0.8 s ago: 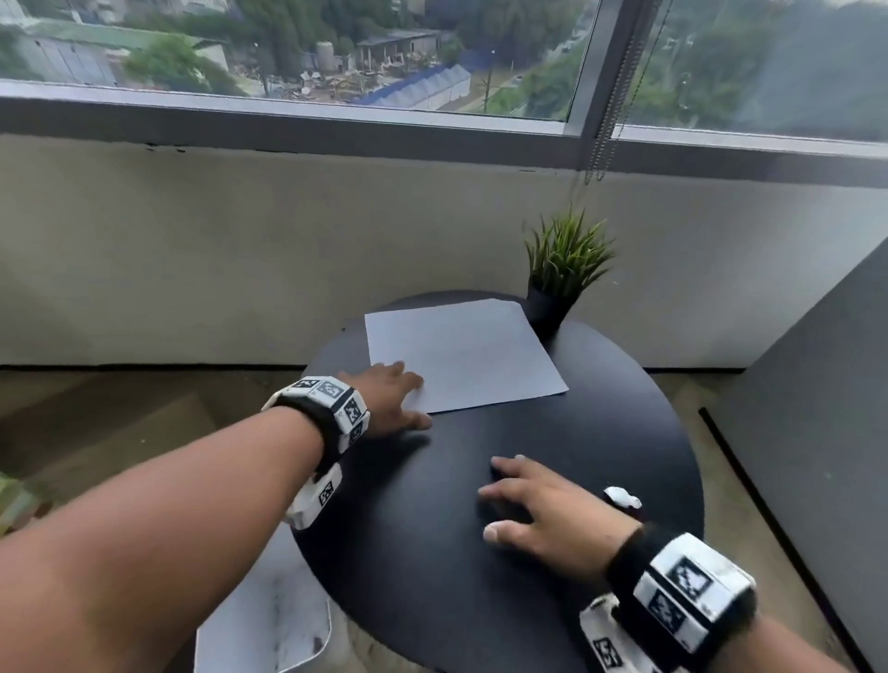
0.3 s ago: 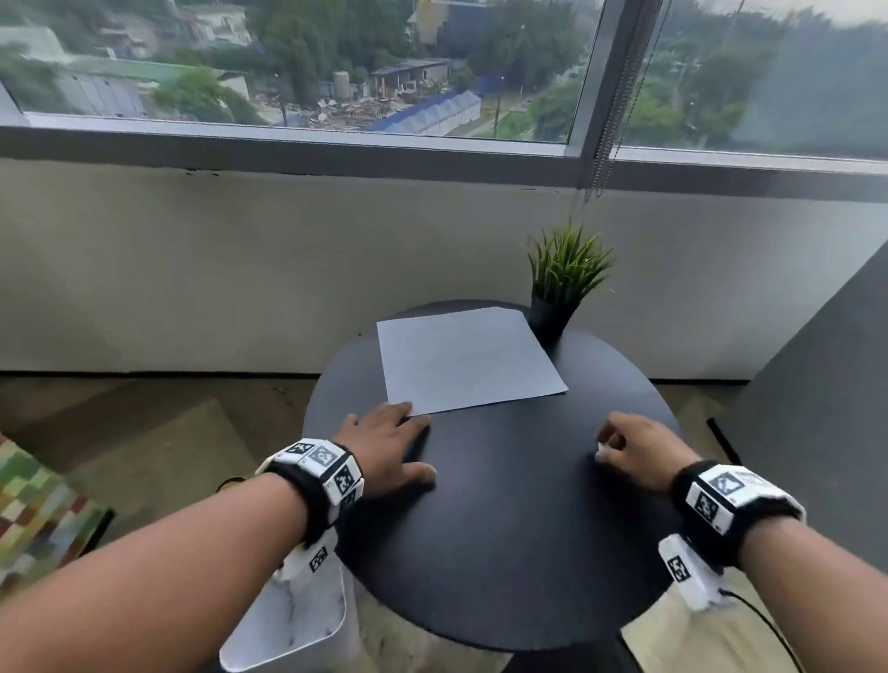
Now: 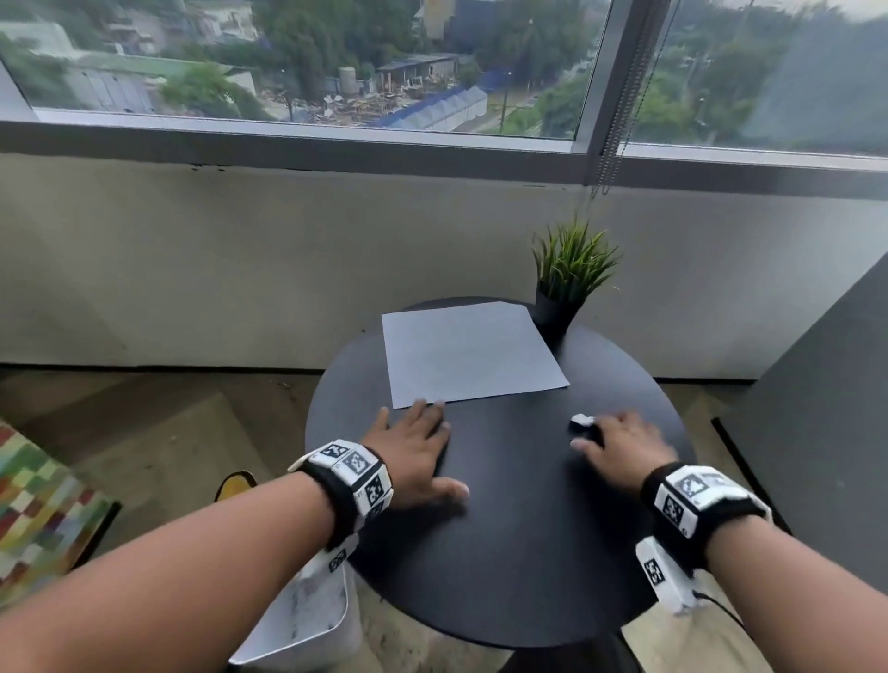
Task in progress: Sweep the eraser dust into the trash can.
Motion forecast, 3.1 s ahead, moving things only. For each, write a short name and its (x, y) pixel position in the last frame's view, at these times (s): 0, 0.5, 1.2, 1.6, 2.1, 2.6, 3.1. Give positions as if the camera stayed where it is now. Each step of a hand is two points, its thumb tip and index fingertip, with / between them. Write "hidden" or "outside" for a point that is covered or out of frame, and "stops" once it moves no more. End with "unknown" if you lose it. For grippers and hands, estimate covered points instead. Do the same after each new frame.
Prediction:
small white eraser: (583, 422) (567, 421) (558, 421) (566, 399) stops
left hand: (467, 484)/(446, 416) (478, 499)/(474, 465) (485, 504)/(479, 435) (482, 517)/(484, 452) (515, 497)/(486, 500) (486, 506)/(481, 461) (458, 495)/(458, 450)
right hand: (574, 438)/(595, 421) (518, 505)/(517, 460) (565, 433)/(562, 423) (515, 513)/(506, 475) (521, 558)/(499, 509) (506, 542)/(495, 480) (481, 609)/(474, 506)

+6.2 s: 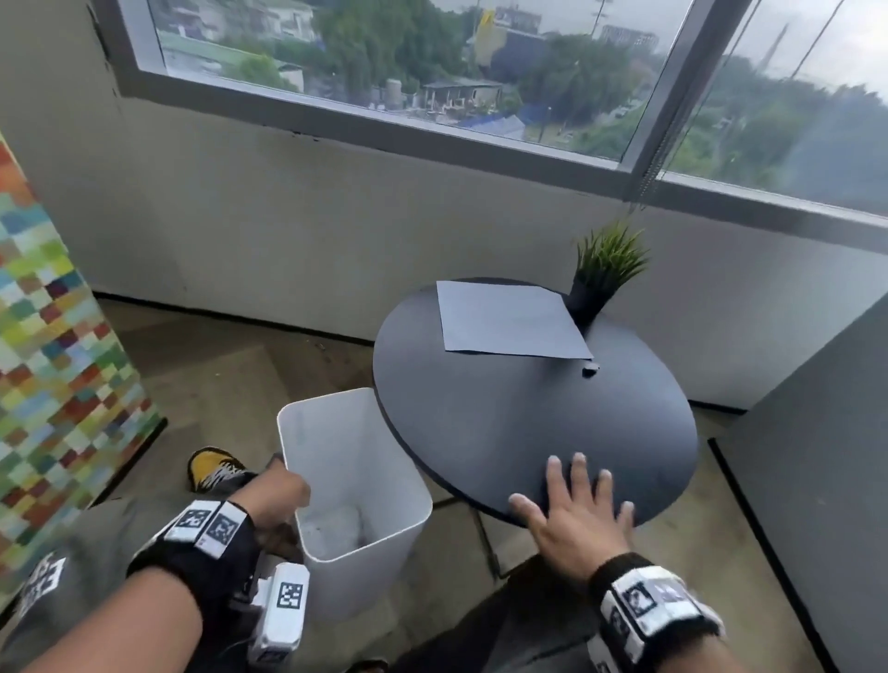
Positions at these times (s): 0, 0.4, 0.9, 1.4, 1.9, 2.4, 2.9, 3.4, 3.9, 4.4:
white plastic trash can: (352, 493) (353, 495) (345, 483) (355, 472) (356, 467) (356, 466) (347, 466) (335, 467) (352, 466) (356, 468)
left hand: (297, 504)/(305, 478) (316, 508)/(318, 475) (314, 505)/(316, 467) (312, 487)/(310, 460) (316, 493)/(313, 450) (311, 482)/(307, 443) (320, 484)/(308, 449) (316, 488)/(310, 455) (315, 484)/(315, 459) (311, 486)/(296, 458)
right hand: (513, 496)/(550, 460) (479, 437)/(507, 400) (351, 446)/(362, 399) (404, 464)/(435, 416) (479, 398)/(524, 384) (379, 438)/(393, 386) (373, 486)/(378, 417) (331, 468)/(343, 416) (493, 468)/(527, 438) (395, 470)/(426, 415)

